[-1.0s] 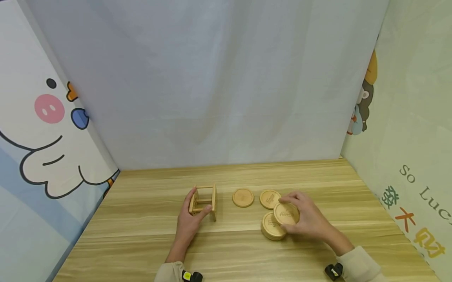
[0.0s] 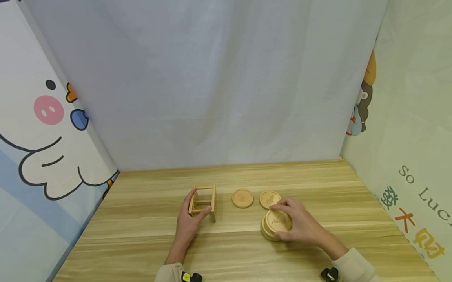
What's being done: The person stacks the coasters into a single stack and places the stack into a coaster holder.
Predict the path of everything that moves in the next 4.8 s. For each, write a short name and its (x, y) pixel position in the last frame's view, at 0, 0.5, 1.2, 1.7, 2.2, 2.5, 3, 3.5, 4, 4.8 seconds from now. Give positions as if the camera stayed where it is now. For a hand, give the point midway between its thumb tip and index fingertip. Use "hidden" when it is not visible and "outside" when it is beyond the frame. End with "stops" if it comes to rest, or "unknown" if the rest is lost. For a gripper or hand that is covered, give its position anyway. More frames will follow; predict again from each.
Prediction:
right hand: (266, 216) (265, 217) (264, 219) (264, 219) (263, 215) (263, 209) (261, 198) (259, 190) stops

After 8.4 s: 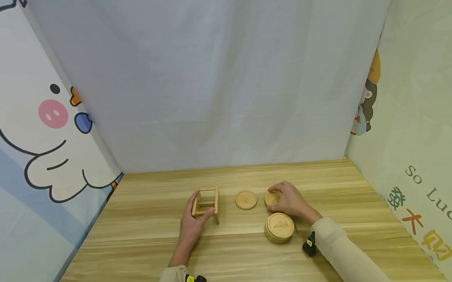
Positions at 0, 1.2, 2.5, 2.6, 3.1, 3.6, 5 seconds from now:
round wooden coaster: (275, 200) (275, 196) (274, 203) (275, 204) (277, 209) (278, 215) (278, 223)
right hand: (263, 196) (263, 193) (262, 200) (263, 201) (265, 207) (266, 213) (266, 221)

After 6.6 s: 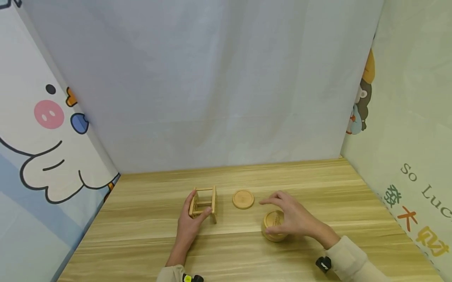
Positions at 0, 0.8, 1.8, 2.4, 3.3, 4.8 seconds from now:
right hand: (257, 213) (249, 201) (240, 198) (239, 193) (235, 188) (233, 194)

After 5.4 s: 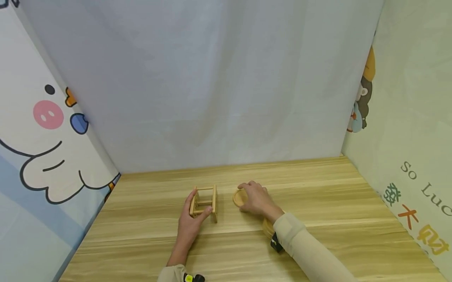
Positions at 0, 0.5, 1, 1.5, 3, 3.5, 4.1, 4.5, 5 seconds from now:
round wooden coaster: (243, 198) (243, 199) (243, 201) (244, 198) (243, 196) (244, 196) (247, 200) (250, 203) (253, 206)
right hand: (236, 195) (236, 196) (236, 197) (238, 193) (237, 193) (238, 194) (241, 197) (243, 199) (246, 203)

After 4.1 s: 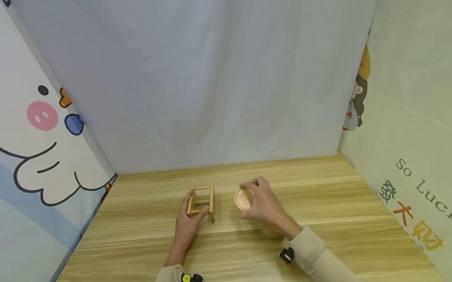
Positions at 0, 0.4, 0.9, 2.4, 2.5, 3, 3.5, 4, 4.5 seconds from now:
round wooden coaster: (244, 199) (247, 202) (250, 205) (266, 212) (267, 213) (272, 214) (274, 216) stops
right hand: (238, 196) (241, 198) (243, 202) (257, 208) (258, 209) (263, 209) (265, 211) stops

